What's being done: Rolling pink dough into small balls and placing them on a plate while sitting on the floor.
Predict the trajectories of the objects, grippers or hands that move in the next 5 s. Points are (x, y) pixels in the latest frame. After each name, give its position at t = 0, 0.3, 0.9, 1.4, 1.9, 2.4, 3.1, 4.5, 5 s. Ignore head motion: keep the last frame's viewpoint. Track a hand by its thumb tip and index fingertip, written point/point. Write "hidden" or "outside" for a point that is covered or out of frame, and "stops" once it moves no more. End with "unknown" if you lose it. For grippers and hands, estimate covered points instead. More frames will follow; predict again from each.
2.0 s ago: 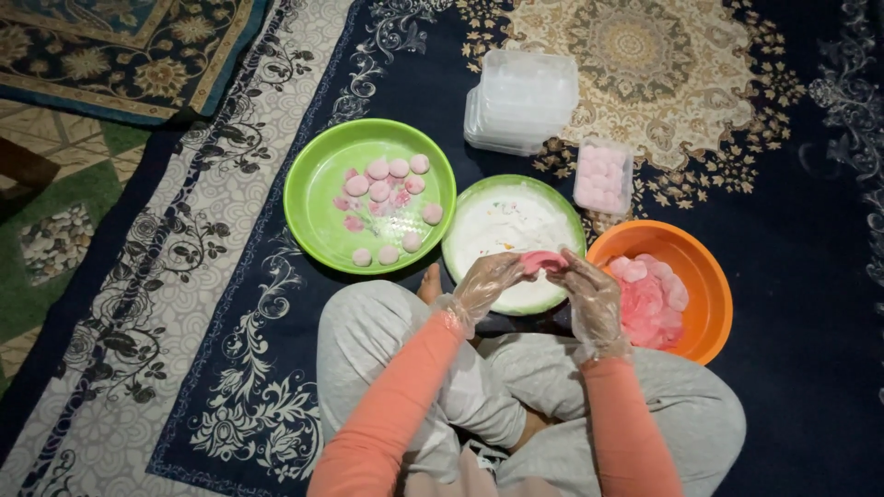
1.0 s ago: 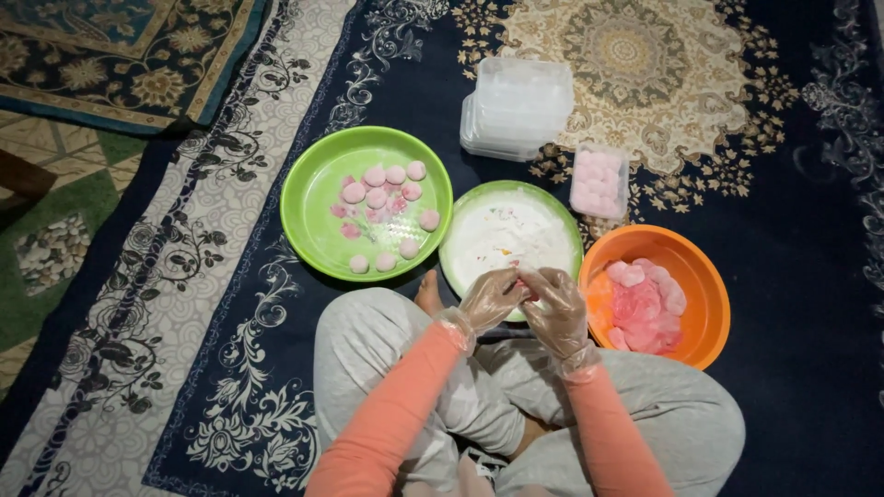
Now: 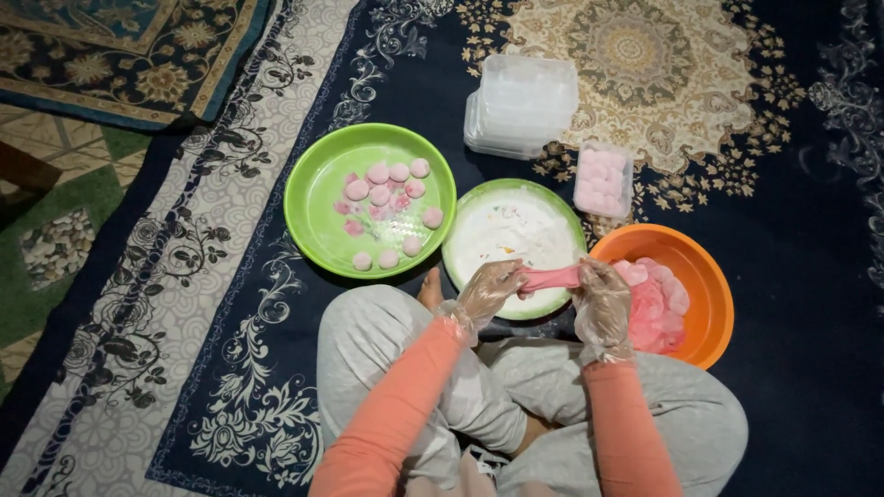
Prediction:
small piece of pink dough: (550, 279) (554, 277) (538, 270) (529, 274) (538, 278) (539, 281) (523, 287) (534, 288) (531, 289)
left hand: (530, 270)/(529, 283) (529, 271)/(531, 283) (538, 271)/(537, 270) (531, 269)/(533, 268) (525, 266)/(534, 259) (536, 271)/(546, 275) (528, 267)/(534, 279) (523, 262)/(534, 286) (551, 294)/(550, 278)
right hand: (583, 265)/(583, 259) (588, 265)/(589, 257) (555, 280)/(561, 256) (522, 285)/(541, 256) (531, 284)/(541, 269) (540, 286)/(542, 267) (530, 279)/(544, 251) (515, 293)/(531, 270) (524, 298)/(533, 283)

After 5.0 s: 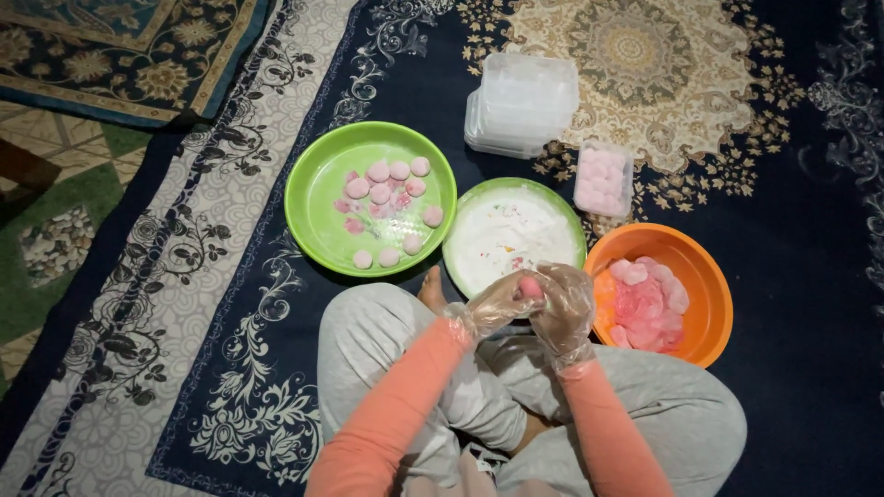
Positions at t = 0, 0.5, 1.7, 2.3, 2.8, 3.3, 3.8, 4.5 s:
small piece of pink dough: (530, 287) (520, 281) (535, 273) (534, 280) (536, 277) (567, 263) (514, 277) hidden
left hand: (551, 293)/(549, 276) (547, 290)/(548, 272) (536, 272)/(542, 274) (532, 268)/(527, 285) (522, 265)/(528, 264) (512, 259)/(506, 239) (475, 239)/(467, 224) (473, 235)/(465, 221)
right hand: (523, 296)/(533, 281) (514, 301)/(526, 260) (526, 285)/(544, 265) (515, 290)/(534, 268) (516, 284)/(540, 267) (555, 268)/(574, 244) (509, 275)/(513, 261) (465, 277)/(473, 280)

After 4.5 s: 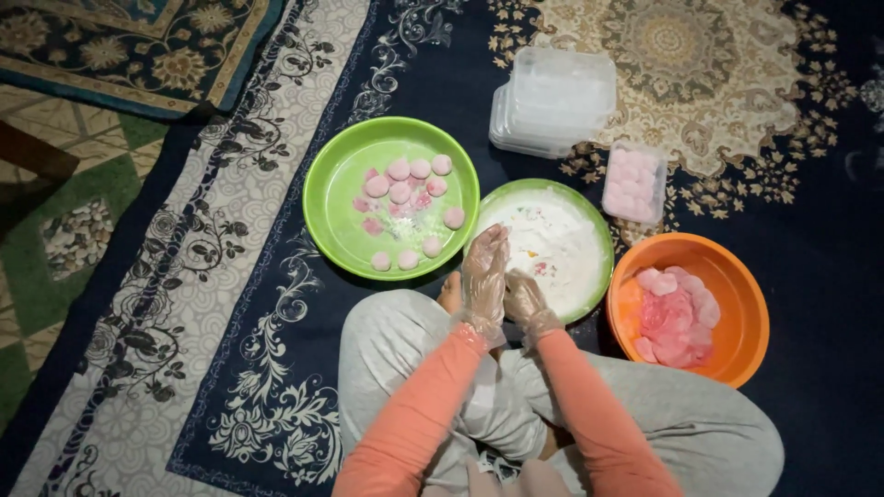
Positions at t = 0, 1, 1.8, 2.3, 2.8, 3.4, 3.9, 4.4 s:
left hand: (505, 244)/(497, 228) (514, 246)/(508, 230) (517, 244)/(510, 230) (525, 247)/(530, 246) (521, 273)/(532, 251) (547, 241)/(567, 230) (529, 248)/(556, 240) (534, 254)/(527, 227)
right hand: (490, 281)/(497, 282) (544, 303)/(549, 303) (513, 301)/(517, 288) (555, 262)/(547, 267) (543, 256)/(541, 235) (553, 258)/(549, 226) (539, 272)/(543, 230) (542, 259)/(555, 215)

